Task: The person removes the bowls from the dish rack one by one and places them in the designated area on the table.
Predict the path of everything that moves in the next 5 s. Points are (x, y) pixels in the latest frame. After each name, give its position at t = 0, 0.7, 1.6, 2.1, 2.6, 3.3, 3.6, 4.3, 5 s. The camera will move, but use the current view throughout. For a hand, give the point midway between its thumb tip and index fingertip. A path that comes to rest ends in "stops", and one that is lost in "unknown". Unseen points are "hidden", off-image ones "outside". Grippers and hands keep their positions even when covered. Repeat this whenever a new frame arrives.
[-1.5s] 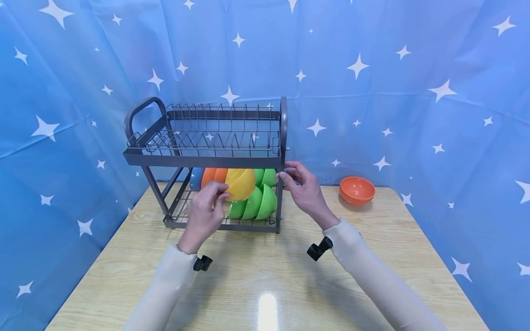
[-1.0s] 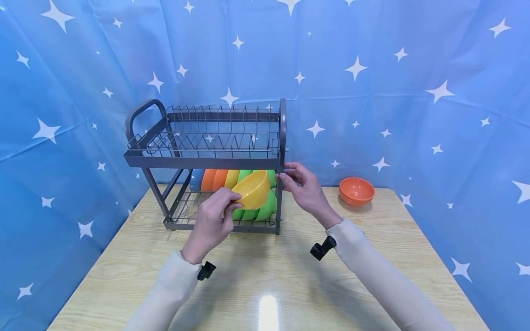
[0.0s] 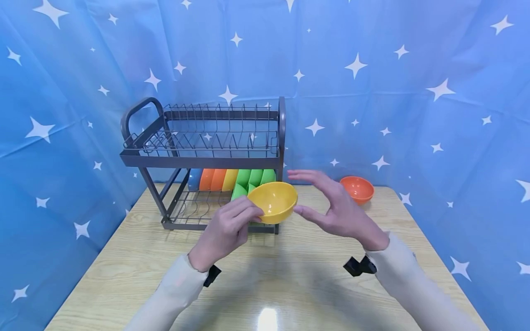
yellow plastic bowl: (273, 202) (281, 207) hidden hidden (322, 182) (320, 184) (318, 187) (320, 193) (318, 194)
left hand: (268, 217) (272, 222) (284, 214) (273, 190) (279, 178) (288, 170) stops
right hand: (299, 195) (299, 231) (314, 224) (328, 208) (332, 197) (331, 196) (328, 199) (329, 203) (327, 204)

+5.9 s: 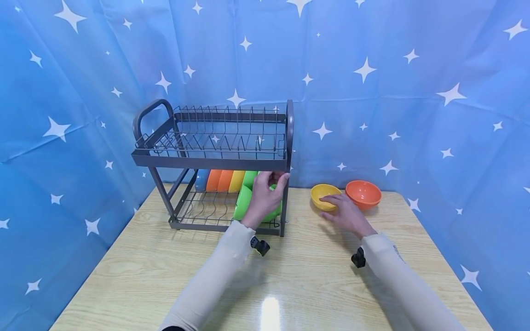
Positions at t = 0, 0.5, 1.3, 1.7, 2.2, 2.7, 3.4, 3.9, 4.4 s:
left hand: (295, 174) (295, 174) (294, 174) (295, 175) (273, 171) (250, 176) (247, 196) stops
right hand: (327, 208) (321, 202) (299, 195) (295, 188) (293, 175) stops

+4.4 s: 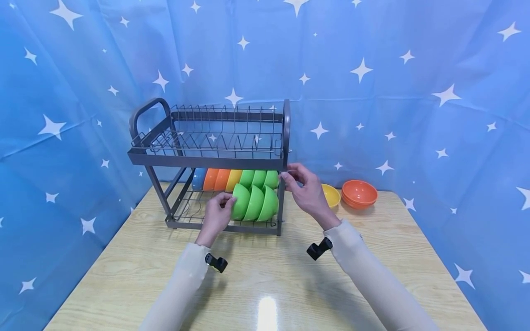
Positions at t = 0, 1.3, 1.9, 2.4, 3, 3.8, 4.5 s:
green plastic bowl: (240, 201) (237, 191) (242, 187) (247, 189) (258, 195) (269, 204) (280, 215)
left hand: (242, 198) (235, 193) (239, 196) (244, 202) (248, 213) (256, 221) (267, 228)
right hand: (288, 172) (289, 171) (289, 171) (289, 171) (291, 170) (292, 215) (300, 236)

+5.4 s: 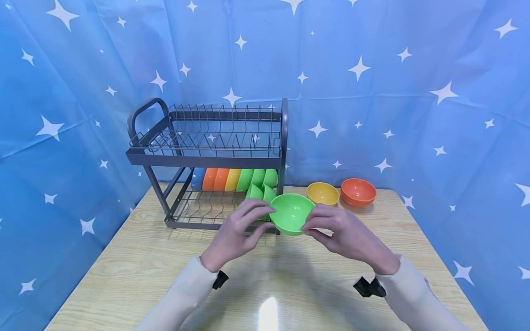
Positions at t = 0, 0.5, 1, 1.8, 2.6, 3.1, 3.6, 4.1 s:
green plastic bowl: (291, 213) (302, 211) (311, 213) (319, 223) (323, 225) (320, 224) (316, 227) (316, 227)
left hand: (281, 219) (272, 193) (277, 180) (291, 172) stops
right hand: (312, 235) (323, 232) (328, 233) (335, 240) (338, 243) (336, 242) (330, 236) (319, 225)

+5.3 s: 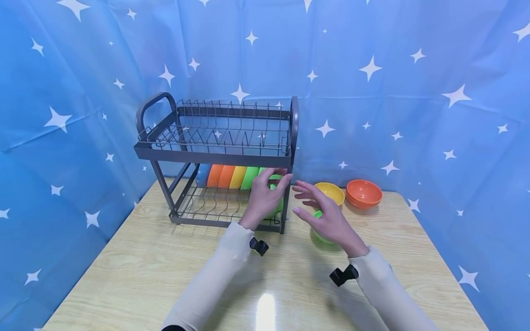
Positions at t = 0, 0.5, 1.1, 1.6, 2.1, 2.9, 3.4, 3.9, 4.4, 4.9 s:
green plastic bowl: hidden (260, 199) (260, 199) (260, 199) (260, 200) (256, 199) (255, 192) (258, 187) (262, 187) (267, 190)
left hand: (297, 171) (277, 175) (263, 187) (266, 197) (265, 198) (256, 195) (254, 190) (258, 191) (261, 196) (267, 203)
right hand: (301, 196) (300, 181) (296, 167) stops

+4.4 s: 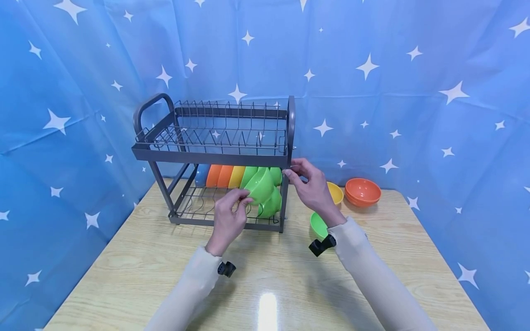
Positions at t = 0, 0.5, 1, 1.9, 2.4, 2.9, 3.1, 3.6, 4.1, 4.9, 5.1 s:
green plastic bowl: (259, 187) (264, 189) (270, 198) (283, 211) (289, 213) (297, 205) (303, 204) (314, 204) (323, 208) (329, 218) (329, 220)
left hand: (259, 196) (264, 202) (268, 211) (276, 222) (285, 225) (284, 215) (279, 206) (277, 190) (284, 177) (297, 171) (296, 173)
right hand: (292, 168) (294, 168) (297, 179) (305, 226) (310, 231) (319, 226) (324, 224) (332, 223) (340, 226) (344, 235) (344, 236)

